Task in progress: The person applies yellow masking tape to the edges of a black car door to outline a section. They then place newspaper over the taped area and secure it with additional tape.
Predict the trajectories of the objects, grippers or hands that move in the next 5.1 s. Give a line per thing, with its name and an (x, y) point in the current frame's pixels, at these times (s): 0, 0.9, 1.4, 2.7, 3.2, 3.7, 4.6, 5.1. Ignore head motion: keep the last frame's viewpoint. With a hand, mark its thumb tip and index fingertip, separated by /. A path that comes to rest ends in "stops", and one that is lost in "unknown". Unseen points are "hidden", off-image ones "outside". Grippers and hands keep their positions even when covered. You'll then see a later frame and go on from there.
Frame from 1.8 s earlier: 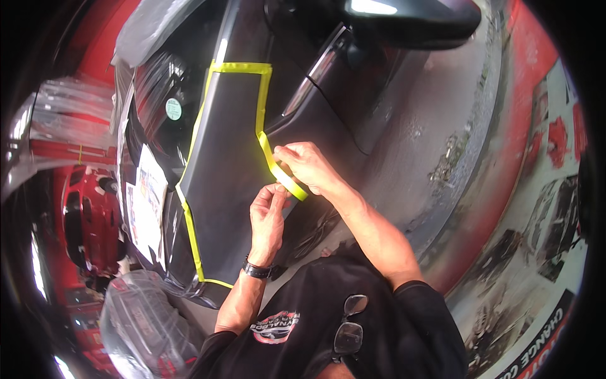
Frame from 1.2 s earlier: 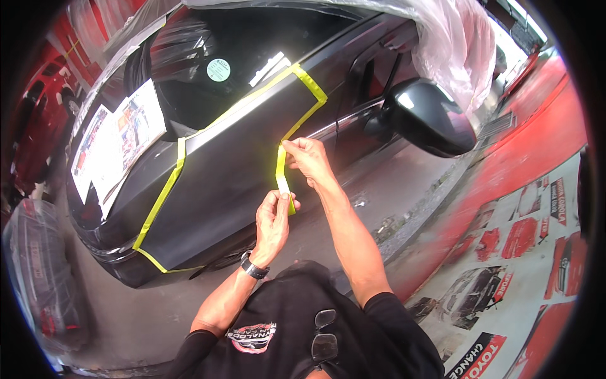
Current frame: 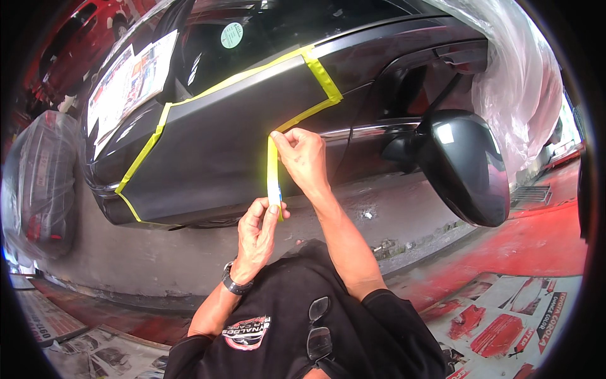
yellow masking tape roll: (276, 203) (283, 196) (281, 193) (284, 188) (287, 189) (287, 185) (292, 190) (278, 179)
left hand: (275, 207)/(282, 208) (282, 201)/(290, 202) (283, 200)/(291, 202) (291, 203)/(296, 202) (290, 200)/(298, 200) (288, 189)/(299, 191) (293, 196)/(302, 198) (270, 186)/(279, 181)
right hand: (275, 133)/(282, 148) (276, 134)/(280, 150) (280, 132)/(284, 146) (285, 133)/(287, 146) (284, 133)/(295, 142) (286, 135)/(295, 145) (283, 134)/(294, 143) (276, 190)/(284, 183)

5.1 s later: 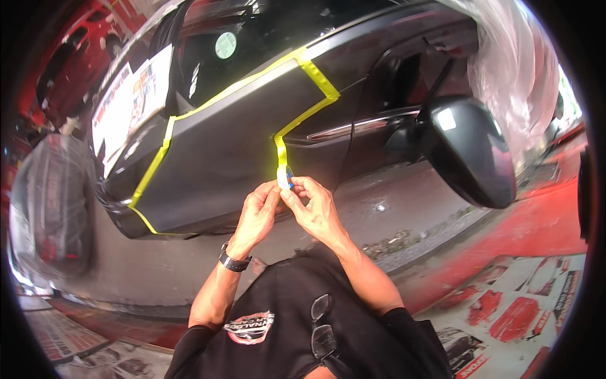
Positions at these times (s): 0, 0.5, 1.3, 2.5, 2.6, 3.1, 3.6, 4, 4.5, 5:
yellow masking tape roll: (285, 180) (280, 182) (282, 192) (276, 191) (277, 190) (282, 186) (265, 186) (329, 169) (319, 145) (313, 134)
left hand: (278, 187)/(287, 182) (262, 151)/(253, 135) (260, 142)/(259, 125) (261, 131)/(263, 86) (262, 131)/(273, 86) (263, 129)/(293, 80) (270, 126)/(284, 60) (228, 162)/(193, 123) (241, 243)/(220, 218) (251, 234)/(230, 209)
right hand: (284, 191)/(291, 183) (275, 195)/(281, 191) (265, 212)/(271, 192) (252, 200)/(266, 184) (253, 199)/(272, 178) (254, 200)/(263, 175) (240, 214)/(244, 208) (305, 165)/(306, 156) (277, 137)/(289, 139) (276, 139)/(283, 138)

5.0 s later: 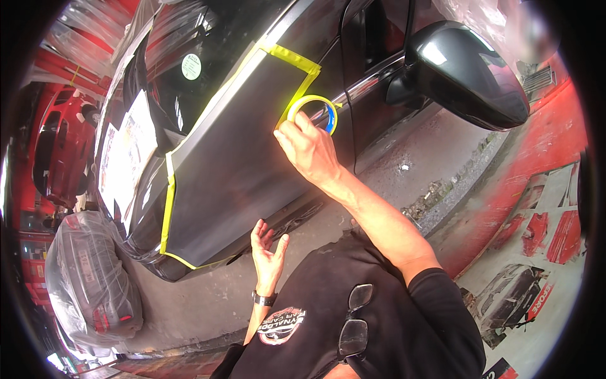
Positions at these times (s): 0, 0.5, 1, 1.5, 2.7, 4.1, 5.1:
yellow masking tape roll: (312, 117) (316, 103) (310, 206) (336, 181) (340, 164) stops
left hand: (287, 237)/(259, 220) (292, 236)/(278, 220) (301, 207)/(319, 202) (357, 197)/(363, 192) (315, 154)/(324, 147) (314, 156)/(324, 148) (309, 153)/(323, 149)
right hand: (278, 135)/(284, 131) (286, 141)/(298, 133) (325, 230)/(311, 207) (332, 159)/(329, 160) (291, 129)/(294, 125) (291, 130)/(294, 128) (286, 130)/(302, 122)

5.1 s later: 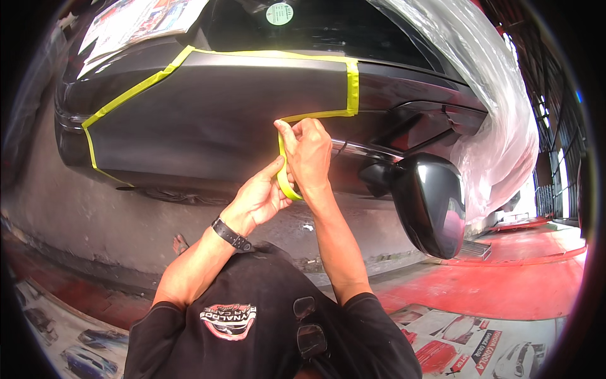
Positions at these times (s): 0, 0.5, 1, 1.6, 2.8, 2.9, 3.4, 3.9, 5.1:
yellow masking tape roll: (291, 182) (290, 167) (289, 174) (288, 182) (317, 174) (317, 174) (317, 172) (316, 172) (278, 182)
left hand: (278, 158)/(291, 164) (271, 156)/(274, 167) (255, 118)/(255, 82) (263, 122)/(260, 86) (269, 124)/(265, 89) (268, 123)/(264, 88) (269, 125)/(264, 89) (270, 124)/(263, 85) (279, 126)/(298, 60)
right hand: (282, 127)/(296, 132) (281, 181)/(289, 167) (262, 188)/(272, 171) (260, 193)/(270, 154) (292, 174)/(291, 140) (291, 174)/(290, 141) (288, 173)/(289, 139) (286, 170)/(291, 137) (250, 195)/(254, 160)

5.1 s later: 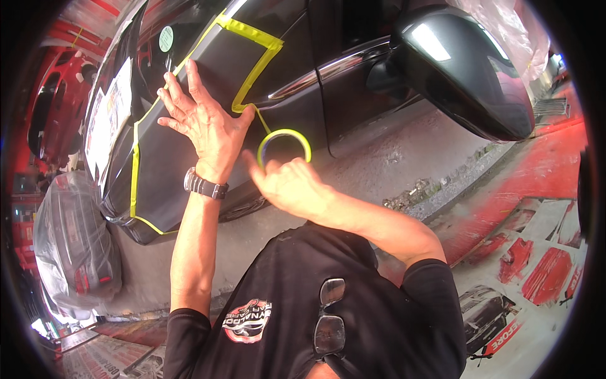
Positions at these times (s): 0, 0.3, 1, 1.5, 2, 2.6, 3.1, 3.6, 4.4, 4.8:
yellow masking tape roll: (284, 153) (321, 117) (337, 124) (326, 127) (287, 154) stops
left hand: (249, 107)/(192, 60) (247, 108)/(192, 60) (249, 105)/(194, 58) (249, 134)/(193, 101) (312, 319)/(338, 276) (331, 295)/(347, 263) (359, 239)/(359, 213) (256, 198)/(257, 197) unknown
right hand: (272, 179)/(250, 150) (296, 130)/(280, 104) (315, 146)/(286, 110) (310, 141)/(287, 115) (291, 206)/(284, 182) (389, 344)/(340, 331) (450, 209)/(445, 186) (377, 175)/(376, 165) unknown

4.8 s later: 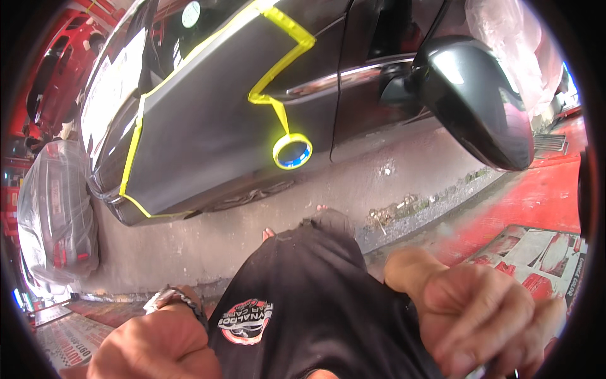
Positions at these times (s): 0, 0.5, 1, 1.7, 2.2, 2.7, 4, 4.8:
yellow masking tape roll: (293, 152) (293, 152) (293, 150) (334, 153) (353, 114) (354, 111) (354, 117) (359, 101)

